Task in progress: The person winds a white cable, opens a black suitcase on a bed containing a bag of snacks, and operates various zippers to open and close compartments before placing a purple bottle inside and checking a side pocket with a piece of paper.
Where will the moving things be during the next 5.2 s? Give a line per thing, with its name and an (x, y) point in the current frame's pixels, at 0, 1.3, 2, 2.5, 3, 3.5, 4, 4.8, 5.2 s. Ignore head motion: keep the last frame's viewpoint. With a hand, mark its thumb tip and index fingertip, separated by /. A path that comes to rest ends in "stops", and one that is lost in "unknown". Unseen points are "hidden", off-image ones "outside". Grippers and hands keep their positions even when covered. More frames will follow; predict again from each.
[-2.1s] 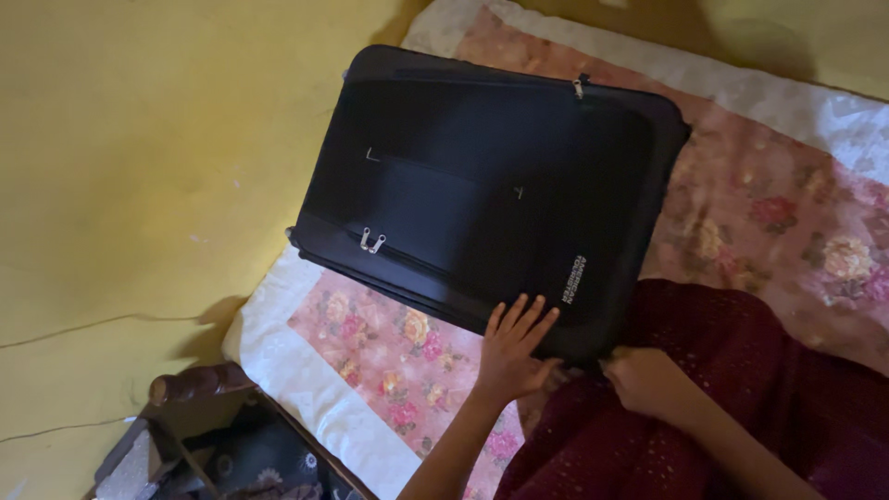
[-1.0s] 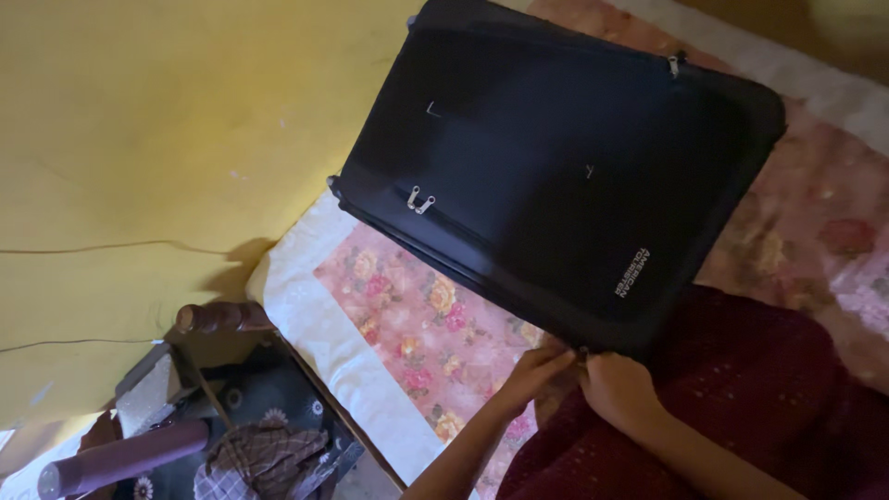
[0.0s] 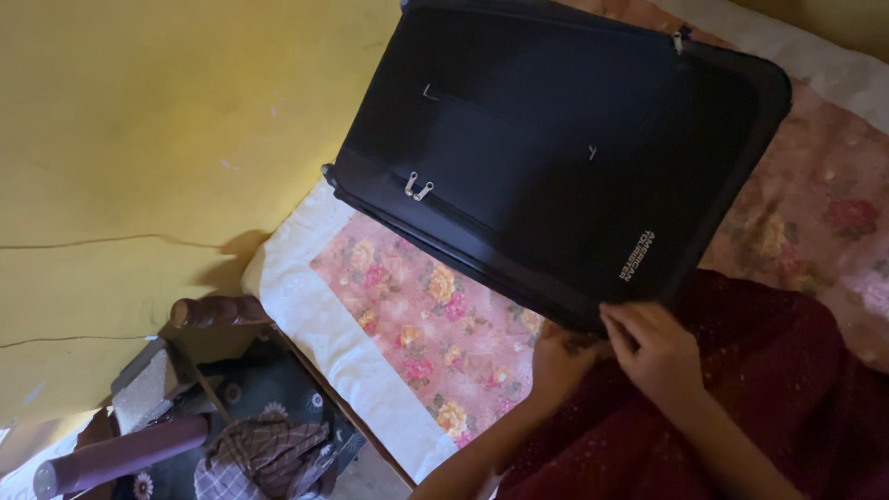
black suitcase: (556, 156) (559, 161) (558, 160) (557, 156) (553, 150) (561, 144) (550, 157) (537, 169) (508, 173)
left hand: (603, 346)/(588, 338) (509, 305)/(502, 317) (434, 259)/(429, 270) (370, 221)/(367, 234) (328, 188)/(324, 198) (329, 149)/(332, 149) (348, 109)/(351, 111) (386, 24)/(388, 15) (395, 87)/(369, 60)
right hand: (605, 322)/(605, 310) (580, 296)/(582, 262) (582, 297)/(584, 263) (585, 296)/(585, 263) (584, 298)/(585, 266) (585, 301)/(588, 269) (583, 313)/(586, 280) (565, 328)/(568, 298) (554, 319)/(556, 288)

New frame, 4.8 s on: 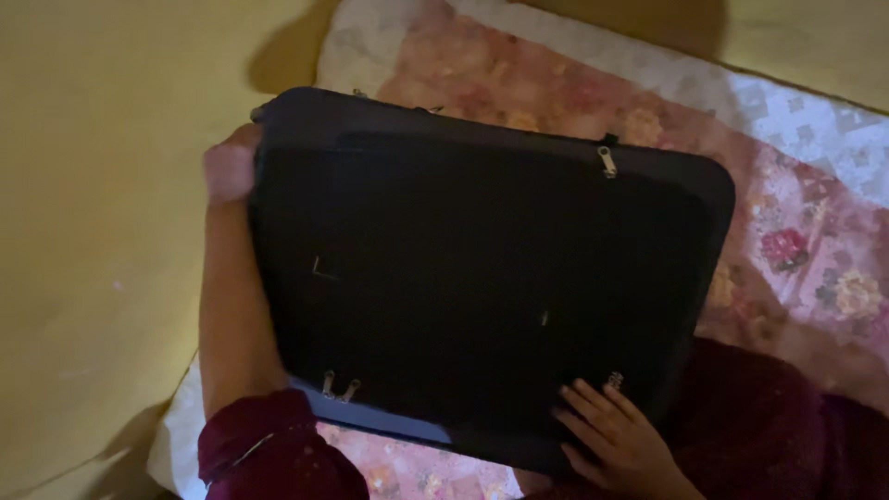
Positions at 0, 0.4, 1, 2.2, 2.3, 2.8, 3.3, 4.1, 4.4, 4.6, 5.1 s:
black suitcase: (489, 278) (460, 298) (469, 321) (485, 343) (482, 344) (494, 338) (511, 330) (508, 332) (511, 338) (512, 341) (511, 347)
left hand: (267, 142)/(267, 130) (301, 232)/(259, 204) (337, 270)/(301, 243) (520, 259)/(482, 212) (521, 257)/(483, 211) (443, 336)/(414, 306) (394, 370)/(382, 362) (369, 395)/(358, 381) (378, 403)/(368, 395) (415, 418)/(403, 411) (469, 445)/(462, 436)
right hand: (570, 456)/(563, 418) (557, 454)/(549, 416) (564, 460)/(554, 424) (572, 354)/(588, 294) (572, 351)/(587, 291) (587, 339)/(603, 279) (599, 341)/(616, 281) (601, 341)/(617, 282) (605, 344)/(620, 287) (608, 345)/(624, 289) (627, 360)/(634, 313)

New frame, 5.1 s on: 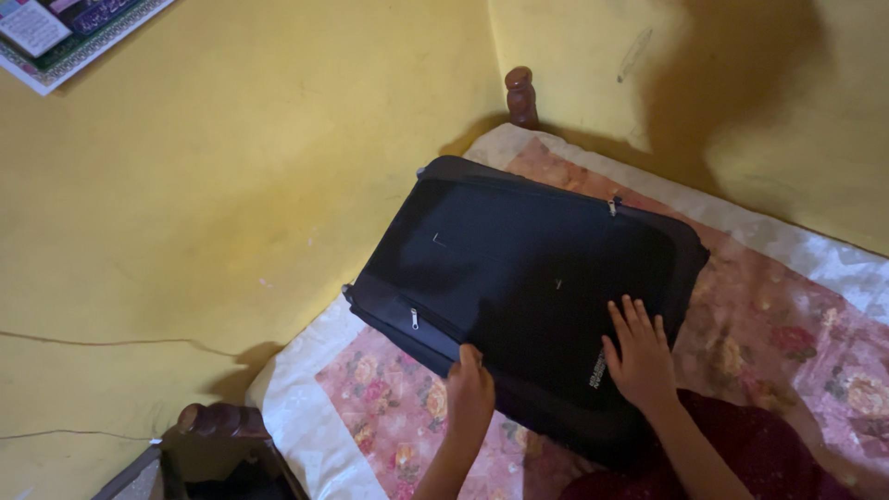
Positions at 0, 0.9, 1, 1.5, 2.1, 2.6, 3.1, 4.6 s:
left hand: (478, 366)/(476, 355) (525, 392)/(514, 385) (527, 390)/(512, 384) (517, 376)/(513, 359) (518, 378)/(514, 364) (516, 374)/(514, 366) (512, 359)/(506, 357) (499, 303)/(495, 300)
right hand: (606, 337)/(615, 302) (534, 409)/(528, 385) (534, 406)/(530, 382) (535, 387)/(535, 382) (534, 392)/(540, 389) (550, 389)/(552, 386) (578, 352)/(589, 354) (592, 308)/(604, 312)

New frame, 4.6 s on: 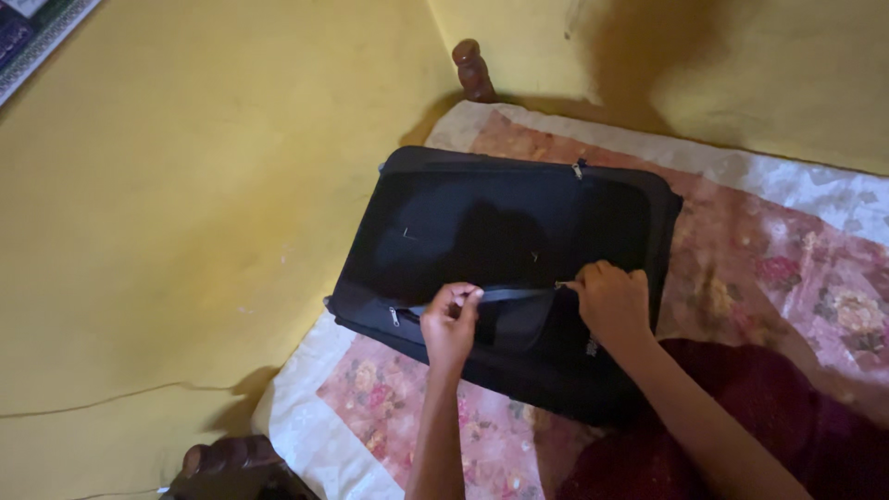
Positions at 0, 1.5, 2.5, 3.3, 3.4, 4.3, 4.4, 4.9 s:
black suitcase: (506, 283) (505, 289) (492, 275) (503, 262) (500, 258) (510, 298) stops
left hand: (478, 293)/(473, 291) (499, 351)/(493, 329) (438, 351)/(433, 297) (460, 335)/(445, 300) (453, 343)/(444, 297) (420, 283)/(404, 280) (405, 272)/(395, 292) (413, 281)/(399, 272)
right hand: (571, 284)/(583, 286) (603, 210)/(604, 213) (537, 176)/(534, 170) (458, 172)/(450, 168) (476, 169)/(471, 163) (608, 287)/(604, 260) (613, 291)/(608, 263) (614, 295)/(605, 267)

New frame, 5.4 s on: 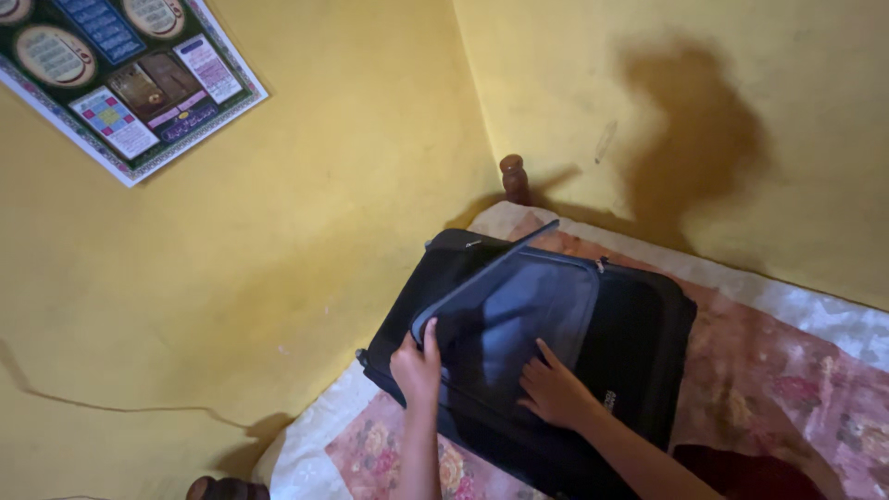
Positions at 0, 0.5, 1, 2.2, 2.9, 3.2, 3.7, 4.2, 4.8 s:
left hand: (433, 320)/(422, 328) (428, 331)/(399, 327) (521, 340)/(534, 312) (566, 343)/(570, 309) (508, 328)/(499, 297) (466, 332)/(468, 296) (441, 327)/(438, 289) (453, 331)/(443, 298) (488, 338)/(475, 312)
right hand: (520, 403)/(531, 381) (562, 408)/(550, 390) (608, 404)/(603, 380) (615, 407)/(617, 387) (606, 402)/(610, 377) (530, 389)/(529, 363) (545, 394)/(557, 384) (551, 402)/(559, 390) (543, 421)/(539, 380)

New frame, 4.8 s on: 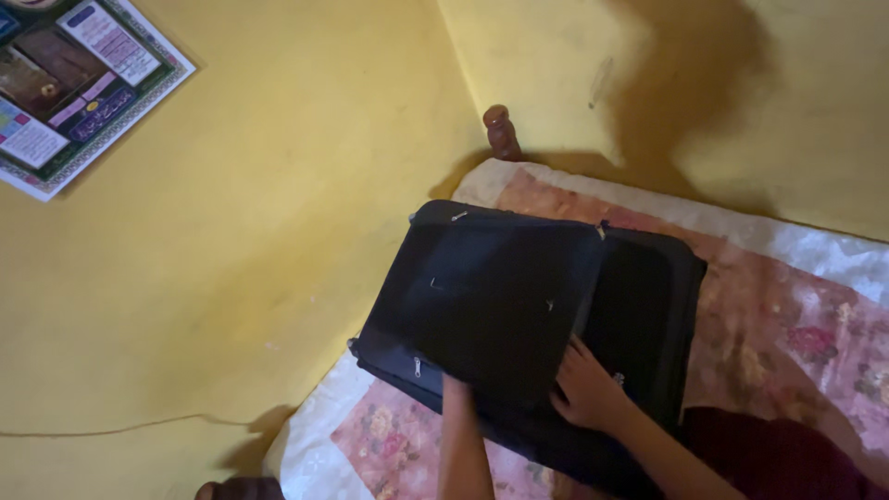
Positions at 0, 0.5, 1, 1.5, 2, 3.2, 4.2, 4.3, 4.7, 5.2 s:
left hand: (482, 311)/(466, 285) (480, 307)/(462, 281) (481, 308)/(462, 281) (487, 312)/(467, 284) (477, 270)/(453, 237) (558, 367)/(546, 324) (572, 314)/(546, 273) (566, 322)/(538, 281) (495, 367)/(477, 321) (352, 338)/(392, 300)
right hand: (548, 395)/(540, 353) (559, 372)/(562, 348) (554, 373)/(558, 353) (559, 375)/(563, 350) (562, 371)/(562, 357) (614, 350)/(618, 330) (616, 354)/(616, 338) (615, 353)/(614, 339) (608, 351)/(609, 337) (607, 351)/(605, 341)

